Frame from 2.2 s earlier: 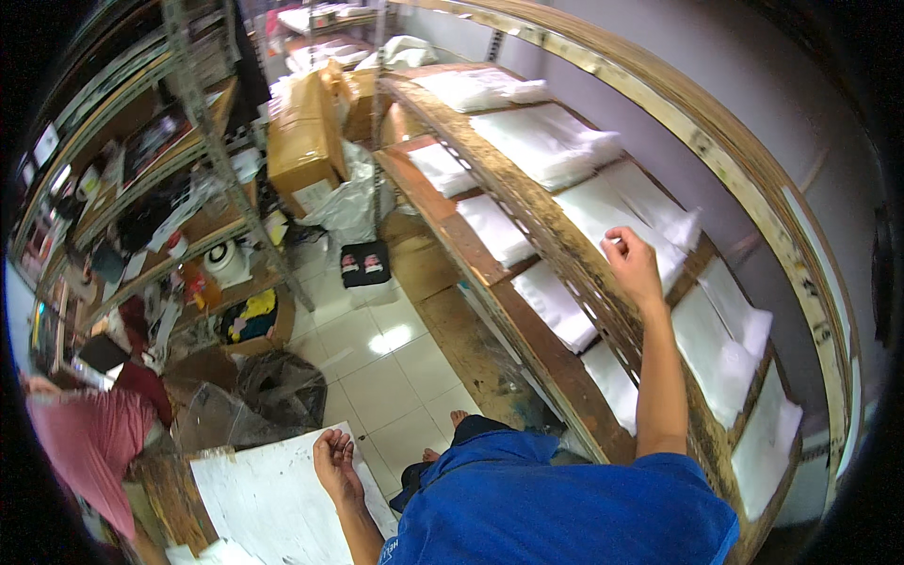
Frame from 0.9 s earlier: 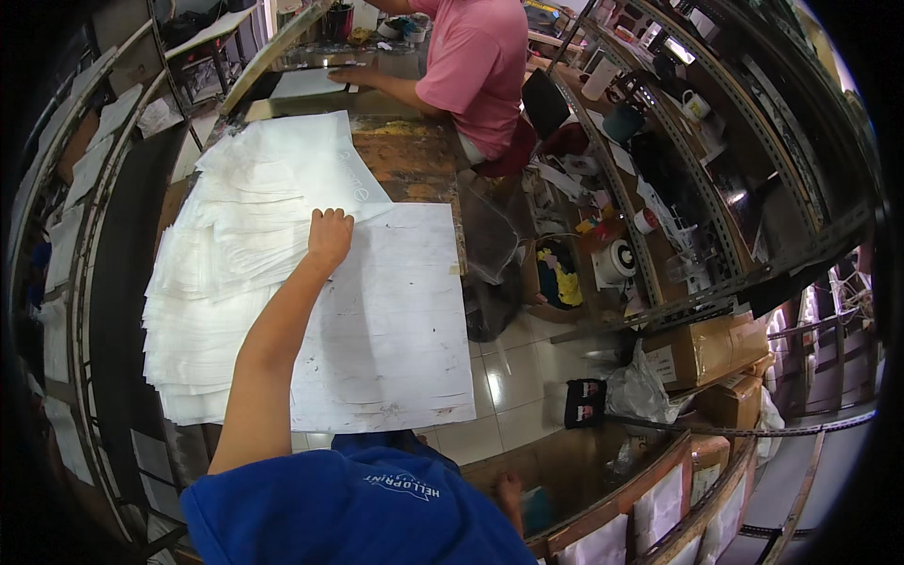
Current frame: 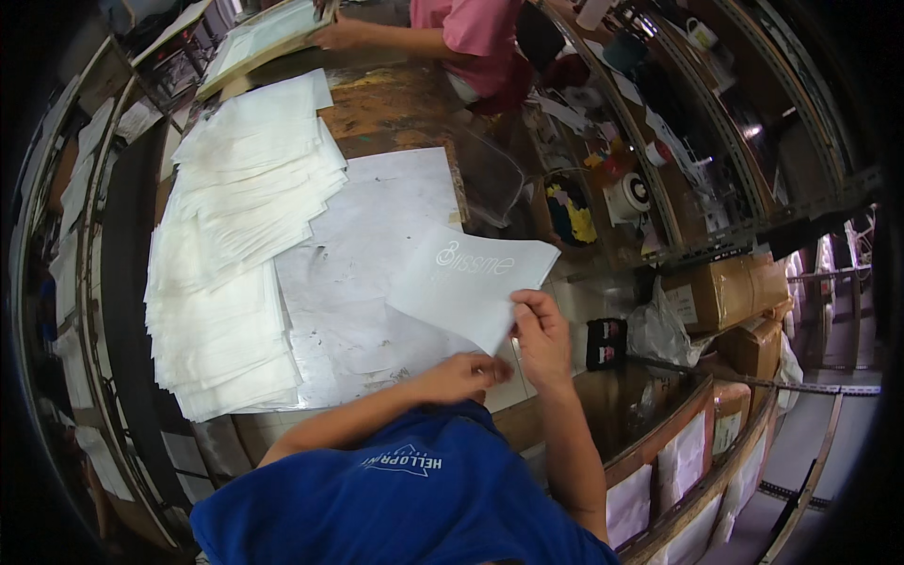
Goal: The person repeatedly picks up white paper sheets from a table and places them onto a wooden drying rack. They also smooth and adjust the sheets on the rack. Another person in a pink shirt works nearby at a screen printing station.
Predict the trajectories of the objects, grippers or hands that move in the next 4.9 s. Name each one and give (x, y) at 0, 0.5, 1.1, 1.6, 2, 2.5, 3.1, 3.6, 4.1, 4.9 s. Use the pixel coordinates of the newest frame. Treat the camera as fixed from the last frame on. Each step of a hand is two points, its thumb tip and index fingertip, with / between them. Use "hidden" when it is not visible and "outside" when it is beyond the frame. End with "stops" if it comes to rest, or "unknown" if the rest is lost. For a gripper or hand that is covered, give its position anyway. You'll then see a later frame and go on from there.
white printed sheet: (470, 284) (530, 320) (669, 385) (704, 559) outside (664, 564) hidden hidden hidden hidden
white printed sheet: hidden hidden hidden hidden hidden hidden (310, 170) (303, 167) (397, 265) (530, 342)
left hand: (499, 375)/(508, 363) (491, 275)/(518, 273) (527, 297)/(542, 312) (579, 323)/(584, 334) (586, 350)/(590, 359) (573, 351)/(576, 356) (465, 287)/(462, 276) (310, 214)/(309, 214) (436, 328)/(438, 318) (496, 289)/(519, 291)
right hand: (520, 307)/(514, 300) (586, 379)/(582, 374) (695, 415)/(700, 409) outside outside outside (737, 410)/(736, 411) (587, 359)/(586, 355) (441, 319)/(435, 306) (588, 393)/(588, 391)

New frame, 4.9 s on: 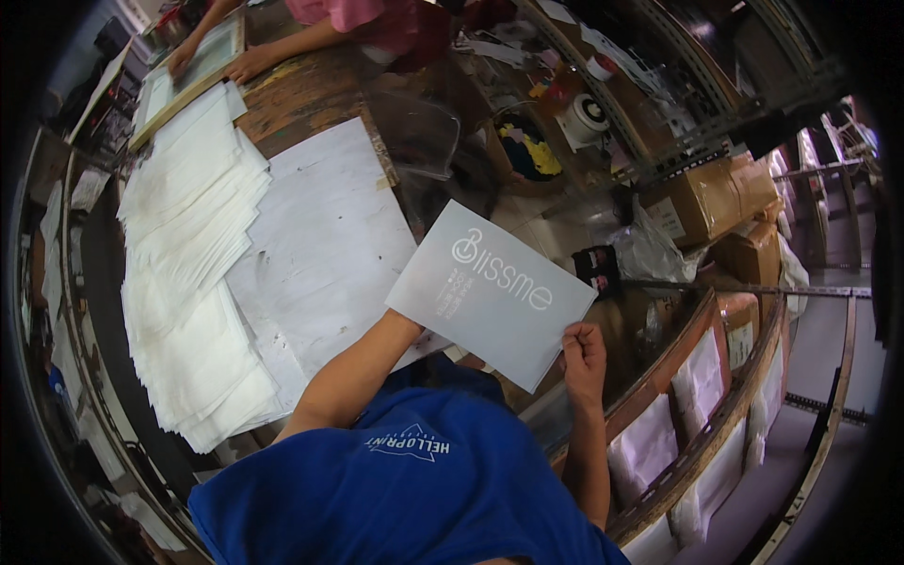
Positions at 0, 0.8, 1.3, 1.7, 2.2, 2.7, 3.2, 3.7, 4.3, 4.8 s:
white printed sheet: (490, 294) (745, 401) (718, 481) (711, 479) hidden hidden hidden hidden hidden hidden
white printed sheet: hidden hidden hidden hidden (233, 152) (237, 148) (413, 210) (673, 276) (776, 409) (751, 419)
left hand: (442, 246)/(468, 242) (421, 225)/(444, 229) (455, 237)/(472, 244) (441, 250)/(454, 253) (382, 265)/(386, 257) (260, 190)/(260, 189) (432, 269)/(429, 267) (562, 298)/(566, 285) (577, 324)/(575, 312) (593, 325)/(591, 314)
right hand: (568, 337)/(567, 335) (759, 461)/(760, 457) (701, 517)/(700, 519) (701, 517)/(705, 520) (736, 333)/(736, 326) (569, 301)/(568, 298) (459, 273)/(456, 249) (710, 292)/(717, 278) (768, 442)/(766, 443) (751, 455)/(748, 457)

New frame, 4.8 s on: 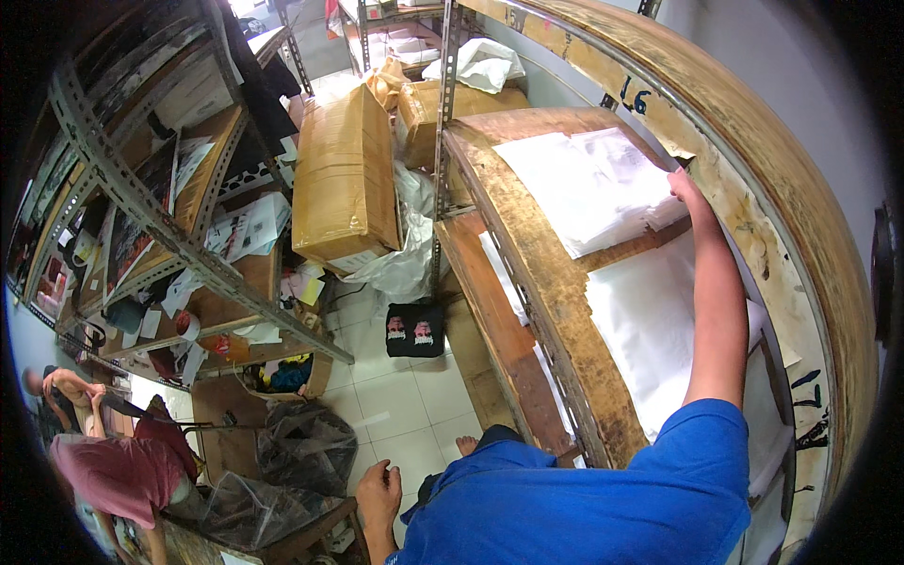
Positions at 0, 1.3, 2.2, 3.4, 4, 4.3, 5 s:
white printed sheet: hidden hidden hidden outside (303, 489) (331, 387) (579, 186)
left hand: (394, 471)/(387, 464) (401, 480)/(393, 473) outside outside (324, 515)/(316, 507) (336, 505)/(327, 493) (348, 509)/(341, 501)
right hand: (671, 176)/(673, 179) (664, 148)/(667, 148) (286, 418)/(290, 417) (373, 472)/(379, 469) (310, 488)/(314, 484) (400, 314)/(398, 304) (626, 172)/(632, 171)

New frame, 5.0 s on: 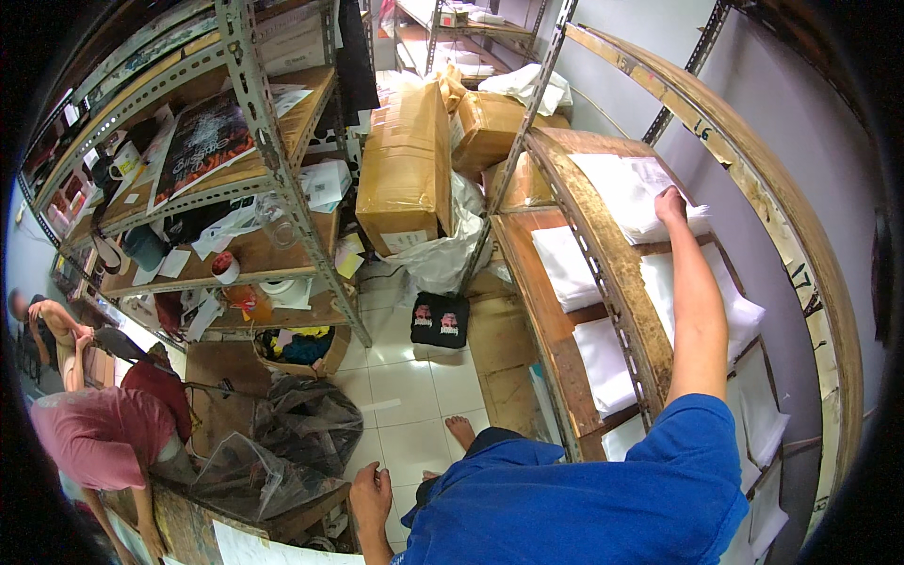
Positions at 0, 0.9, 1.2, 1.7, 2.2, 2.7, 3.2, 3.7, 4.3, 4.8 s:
white printed sheet: (640, 191) hidden hidden hidden hidden hidden (622, 198) hidden hidden hidden
white printed sheet: hidden hidden hidden hidden hidden outside (337, 431) (514, 236) (621, 253) (609, 263)
left hand: (385, 474)/(376, 466) (379, 497)/(372, 492) (334, 562)/(322, 562) outside outside outside (376, 464)/(369, 461) (438, 482)/(433, 478) (444, 474)/(441, 471) (443, 473)/(439, 470)
right hand: (661, 194)/(665, 194) (596, 153)/(595, 144) (381, 289)/(377, 283) (413, 462)/(414, 458) (448, 415)/(451, 408) (410, 448)/(418, 446) (368, 450)/(364, 447) (566, 248)/(569, 247) (650, 267)/(656, 267) (644, 275)/(650, 275)

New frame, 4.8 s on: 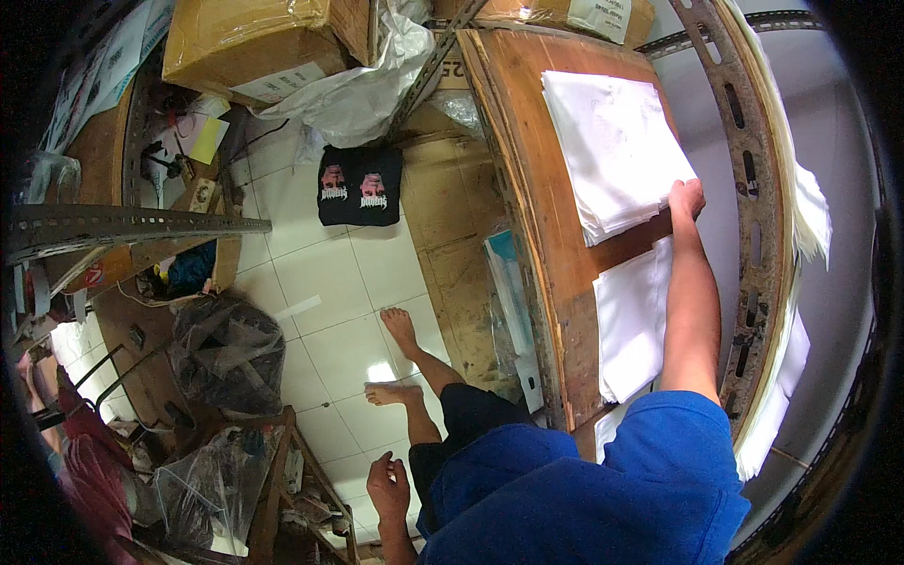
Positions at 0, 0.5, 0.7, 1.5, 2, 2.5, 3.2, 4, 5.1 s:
white printed sheet: hidden hidden hidden outside outside outside (487, 153) (603, 146) hidden
left hand: (397, 463)/(391, 456) (395, 461)/(388, 454) (393, 464)/(385, 456) outside outside (304, 551)/(298, 551) (361, 502)/(354, 494) (361, 497)/(354, 490) outside
right hand: (681, 182)/(687, 183) (677, 185)/(680, 188) (687, 186)/(688, 186) (317, 399)/(312, 394) (342, 468)/(338, 463) outside/(295, 556) (581, 165)/(588, 158) (620, 183)/(615, 187) (380, 437)/(379, 424)

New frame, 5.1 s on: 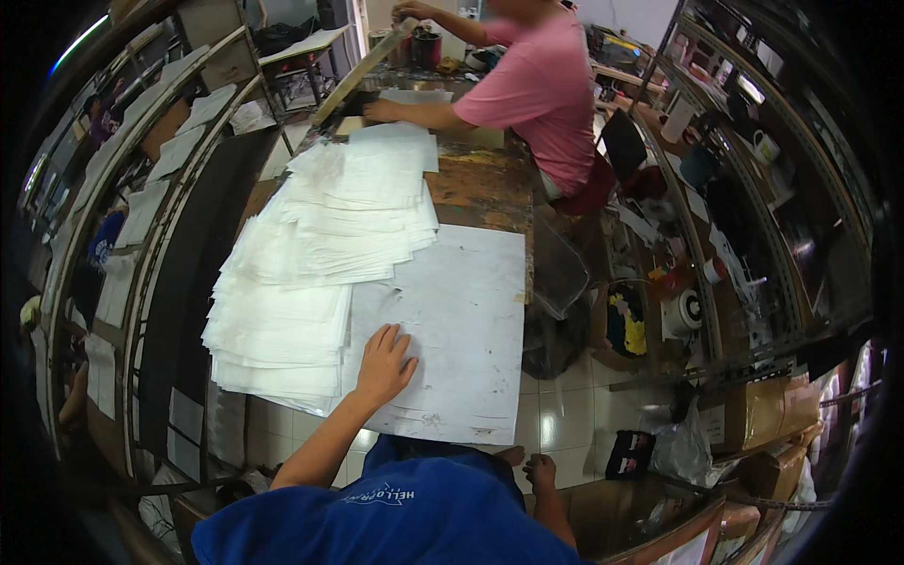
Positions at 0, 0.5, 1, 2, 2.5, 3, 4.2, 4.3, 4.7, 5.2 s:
white printed sheet: (415, 99) (415, 99) (431, 205) (619, 489) outside outside outside outside hidden hidden
white printed sheet: hidden hidden hidden hidden hidden hidden hidden hidden (425, 176) (446, 228)
left hand: (418, 361)/(413, 338) (406, 349)/(400, 327) (407, 253)/(409, 242) (530, 505)/(547, 500) (464, 480)/(472, 474) (453, 474)/(459, 469) (473, 481)/(479, 474) (487, 483)/(492, 475) (479, 393)/(485, 378) (411, 273)/(411, 270)
right hand: (534, 456)/(534, 456) (524, 466)/(525, 468) (525, 486)/(522, 488) (581, 509)/(580, 507) outside outside outside outside (648, 490)/(651, 483) (575, 466)/(577, 457)

